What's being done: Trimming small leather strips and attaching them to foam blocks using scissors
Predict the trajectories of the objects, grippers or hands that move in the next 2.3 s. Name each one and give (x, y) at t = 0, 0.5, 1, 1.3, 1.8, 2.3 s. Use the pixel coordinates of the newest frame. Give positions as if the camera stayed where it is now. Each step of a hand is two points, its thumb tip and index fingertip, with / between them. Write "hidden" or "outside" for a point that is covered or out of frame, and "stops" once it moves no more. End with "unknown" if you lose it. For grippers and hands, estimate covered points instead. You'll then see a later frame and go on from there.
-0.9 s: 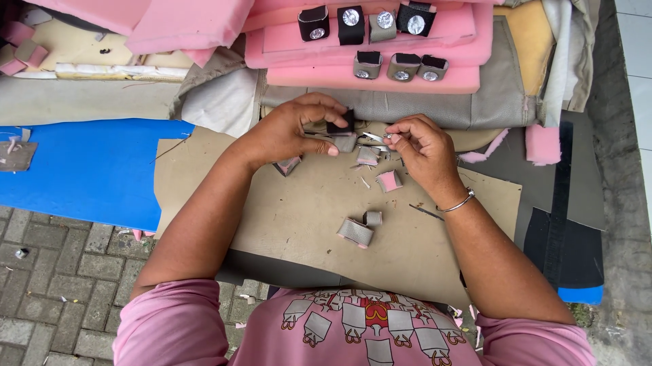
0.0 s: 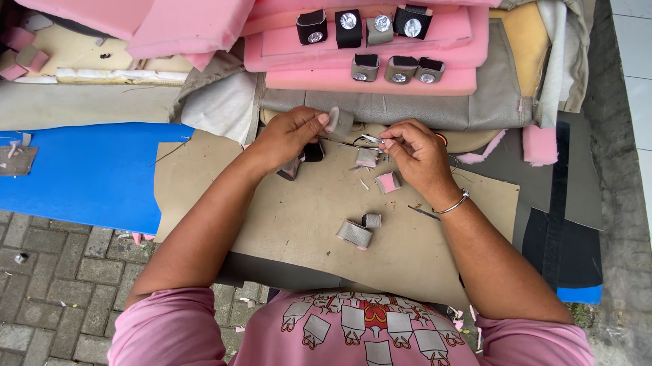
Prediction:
grey leather block with rhinestone: (289, 169) (289, 169) (307, 131) (318, 85) (335, 69) (341, 70)
grey leather and pink foam block: (339, 122) (350, 174) stops
left hand: (325, 117)/(330, 124) (295, 139)/(298, 133) (303, 129)/(311, 110) (315, 79)/(311, 74) (329, 83)/(330, 54) (330, 80)/(336, 62)

